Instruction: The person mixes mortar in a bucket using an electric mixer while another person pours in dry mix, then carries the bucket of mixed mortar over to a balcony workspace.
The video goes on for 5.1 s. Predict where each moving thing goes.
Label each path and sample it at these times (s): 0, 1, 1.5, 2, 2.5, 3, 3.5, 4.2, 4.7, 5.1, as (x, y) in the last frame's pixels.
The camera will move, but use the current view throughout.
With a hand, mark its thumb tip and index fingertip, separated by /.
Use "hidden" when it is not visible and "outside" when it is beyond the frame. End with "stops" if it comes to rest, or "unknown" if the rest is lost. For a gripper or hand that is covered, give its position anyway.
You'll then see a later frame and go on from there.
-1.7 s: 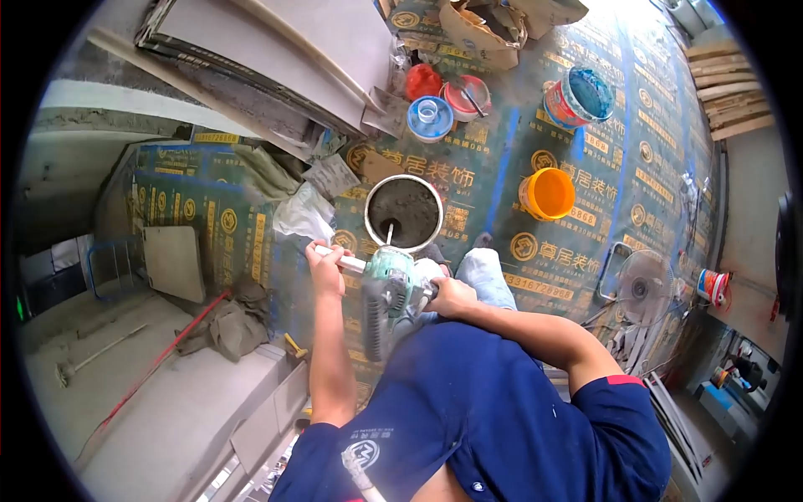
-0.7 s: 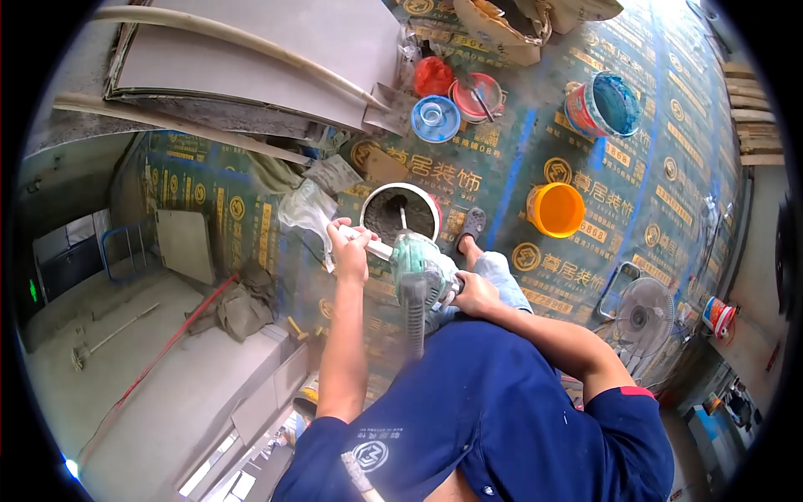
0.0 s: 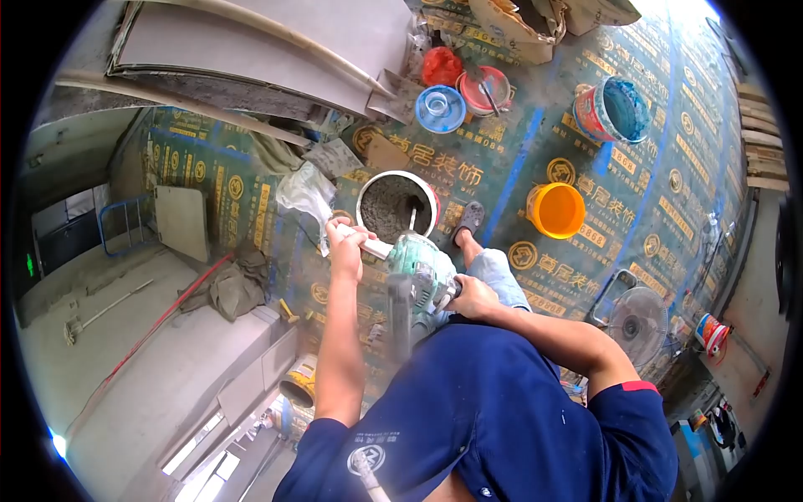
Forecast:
green electric paddle mixer: (415, 267) (367, 319) (365, 286) (380, 246) (395, 243) (394, 294) (383, 340) (430, 328) (540, 310) (546, 324)
left hand: (362, 236)/(348, 220) (317, 302)/(306, 293) (313, 271)/(297, 260) (322, 228)/(306, 218) (338, 221)/(323, 210) (339, 277)/(326, 266) (336, 338)/(326, 330) (362, 316)/(359, 317) (495, 306)/(494, 320) (518, 326)/(518, 341)
right hand: (443, 306)/(454, 288) (399, 352)/(411, 328) (407, 317)/(418, 299) (422, 286)/(431, 258) (437, 287)/(443, 260) (429, 331)/(439, 303) (417, 365)/(420, 335) (471, 349)/(474, 318) (565, 313)/(561, 298) (562, 329)/(558, 317)

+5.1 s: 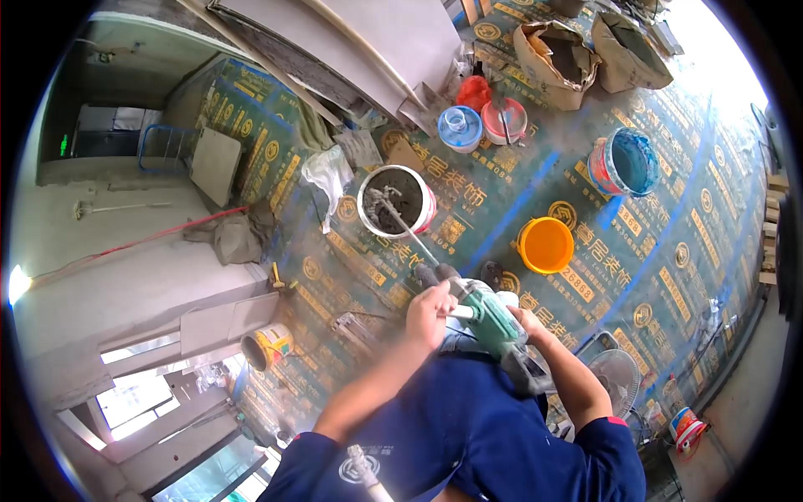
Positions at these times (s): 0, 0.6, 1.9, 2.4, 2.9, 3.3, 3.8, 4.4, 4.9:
green electric paddle mixer: (481, 310) (482, 310) (354, 317) (239, 333) (199, 325) (196, 332) (222, 361) stops
left hand: (441, 285)/(437, 299) (445, 276)/(441, 293) (289, 314)/(290, 329) (190, 352)/(196, 359) (166, 345)/(169, 350) (171, 350)/(174, 355) (222, 376)/(222, 377) (239, 383)/(240, 385) (235, 381)/(235, 384)
right hand: (503, 333)/(504, 321) (505, 335)/(501, 318) (399, 319)/(399, 305) (285, 317)/(285, 310) (228, 307)/(229, 305) (218, 318)/(219, 315) (221, 349)/(222, 346) stops

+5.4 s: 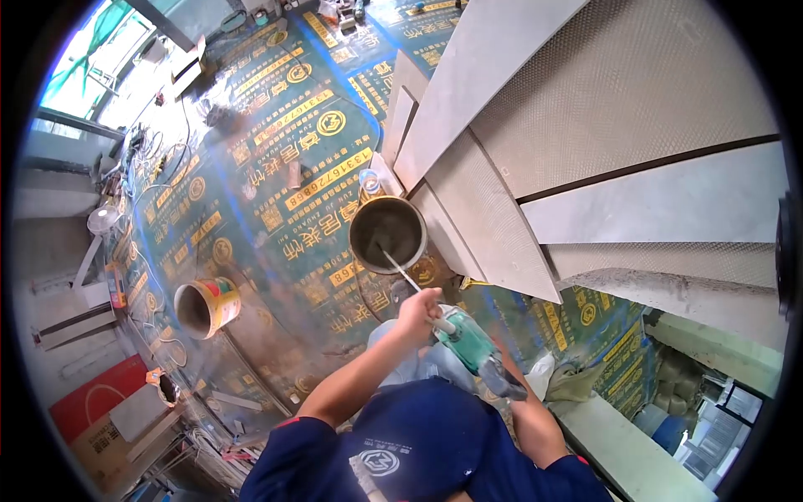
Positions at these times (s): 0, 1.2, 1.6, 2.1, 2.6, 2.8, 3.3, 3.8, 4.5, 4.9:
green electric paddle mixer: (462, 336) (445, 215) (451, 203) (463, 227) (452, 206) (448, 203) (453, 227) (450, 272) stops
left hand: (439, 294)/(433, 302) (352, 309)/(347, 304) (345, 400)/(346, 399) (435, 440)/(435, 438) (450, 461)/(450, 459) (451, 456)/(452, 454) (460, 453)/(461, 451) (477, 468)/(480, 464) (538, 450)/(538, 449) (534, 464)/(537, 456)
right hand: (478, 349)/(475, 341) (449, 253)/(454, 246) (454, 236)/(464, 241) (486, 276)/(494, 256) (484, 247)/(483, 233) (482, 241)/(480, 223) (496, 274)/(496, 253) (483, 404)/(485, 399) (433, 478)/(433, 474) (455, 479)/(453, 477)

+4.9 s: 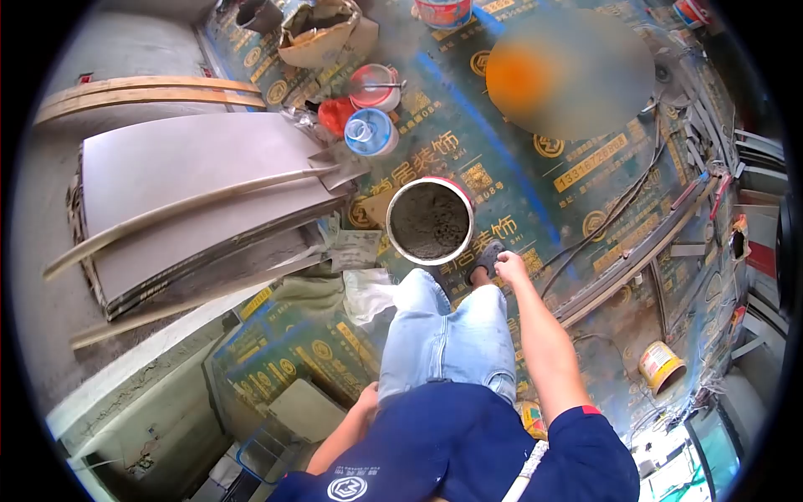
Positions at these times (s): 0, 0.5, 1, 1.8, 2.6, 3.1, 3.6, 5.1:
white mortar bucket with red handle: (430, 221) (430, 221) (433, 225) (425, 213) (434, 238) (452, 309) (472, 400) (538, 449)
left hand: (392, 388)/(388, 385) (325, 373)/(324, 372) (327, 362)/(325, 362) (333, 360)/(336, 358) (334, 303)/(339, 303) (340, 263)/(345, 265) (379, 220)/(383, 226) (718, 358)/(718, 354)
right hand: (493, 263)/(495, 257) (475, 255)/(463, 261) (472, 251)/(457, 246) (427, 209)/(429, 223) (414, 256)/(420, 258) (443, 319)/(443, 320) (462, 417)/(457, 422) (552, 469)/(551, 474)

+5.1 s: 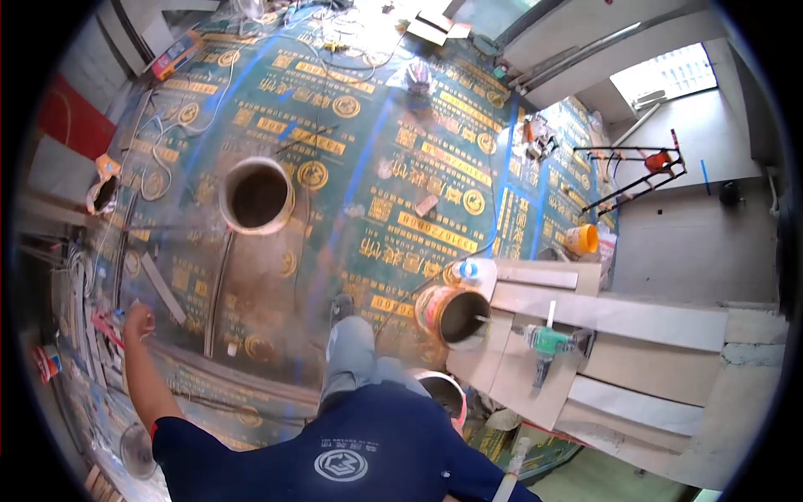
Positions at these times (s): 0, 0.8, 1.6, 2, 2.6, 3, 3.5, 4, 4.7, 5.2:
white mortar bucket with red handle: (438, 400) (413, 287) (424, 177) (422, 121) (440, 55) (419, 33) (429, 13) outside hidden hidden
left hand: (149, 308)/(149, 309) (111, 74)/(118, 69) outside outside outside outside outside unknown
right hand: (445, 413)/(450, 418) (434, 278)/(436, 284) (440, 143)/(439, 144) (434, 77)/(434, 77) (444, 17)/(446, 16) (433, 0)/outside outside outside unknown

